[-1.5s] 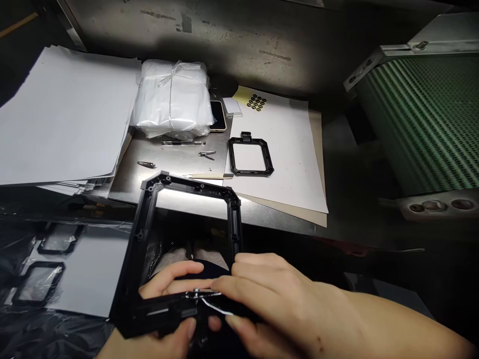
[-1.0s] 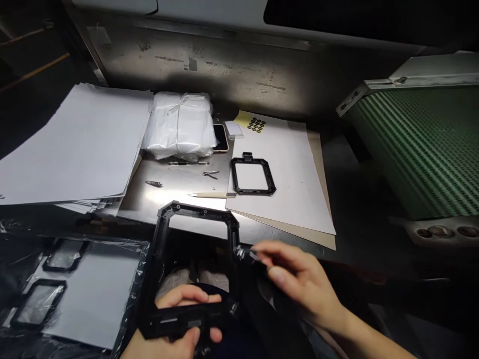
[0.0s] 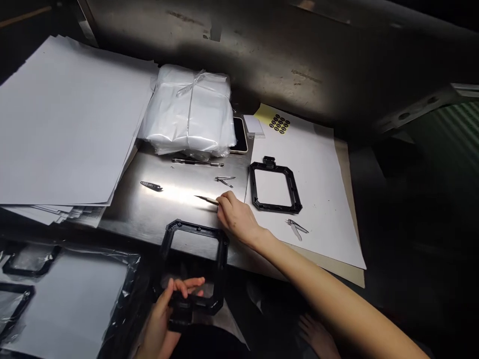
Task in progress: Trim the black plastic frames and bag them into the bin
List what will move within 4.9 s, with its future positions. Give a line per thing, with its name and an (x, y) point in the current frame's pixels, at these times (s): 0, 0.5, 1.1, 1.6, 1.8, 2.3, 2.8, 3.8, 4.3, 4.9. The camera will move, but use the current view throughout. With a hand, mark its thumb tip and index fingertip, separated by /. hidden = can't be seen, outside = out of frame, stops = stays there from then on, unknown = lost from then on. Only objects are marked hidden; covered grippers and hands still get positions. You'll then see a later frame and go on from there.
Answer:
cream-handled craft knife: (217, 202) (215, 228) (215, 228) (218, 234) (221, 233) (216, 227) (203, 240) (219, 228) (226, 228) (211, 233)
left hand: (176, 277)/(185, 298) (176, 271)/(179, 292) (177, 271)/(180, 291) (177, 271)/(180, 292) (177, 271)/(180, 295) (181, 270)/(183, 291) stops
right hand: (221, 207)/(216, 205) (217, 231)/(206, 229) (216, 231)/(206, 231) (217, 237)/(208, 235) (223, 238)/(212, 236) (218, 233)/(222, 241) (205, 241)/(207, 249) (222, 232)/(208, 225) (222, 234)/(217, 233) (209, 239)/(214, 249)

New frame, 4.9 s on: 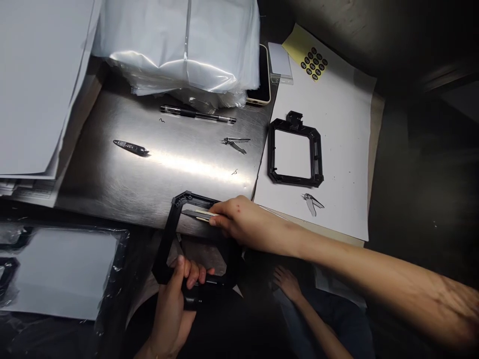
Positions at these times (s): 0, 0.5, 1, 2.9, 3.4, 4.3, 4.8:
black plastic frame: (198, 242) (200, 242) (197, 244) hidden hidden outside outside
cream-handled craft knife: (221, 217) (244, 200) (239, 180) stops
clear plastic bag: hidden hidden hidden (142, 5) hidden outside outside
right hand: (215, 220)/(221, 232) (242, 201)/(231, 195) (198, 203)/(199, 206) (137, 19)/(141, 21) unknown

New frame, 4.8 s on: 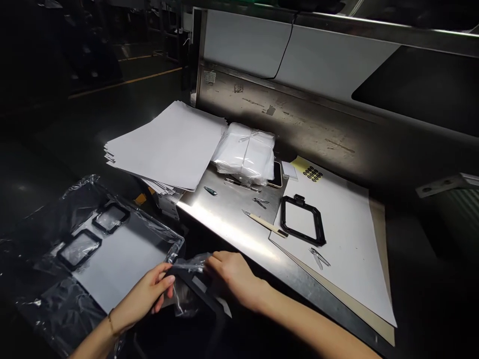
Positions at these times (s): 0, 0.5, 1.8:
black plastic frame: (183, 314) (191, 317) (207, 305)
clear plastic bag: (191, 284) (237, 294) (212, 298)
left hand: (176, 271)/(179, 267) (191, 276)/(190, 255) (193, 283)/(197, 287)
right hand: (207, 267)/(207, 277) (181, 285)/(170, 283) (198, 356)/outside

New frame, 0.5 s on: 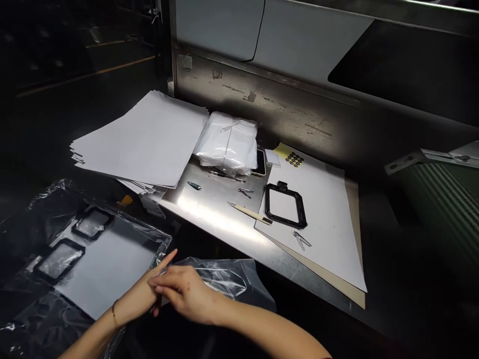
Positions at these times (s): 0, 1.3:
black plastic frame: (176, 319) (193, 304)
clear plastic bag: (221, 289) (198, 297)
left hand: (174, 278)/(174, 255) (180, 283)/(184, 286)
right hand: (160, 291)/(149, 290) outside

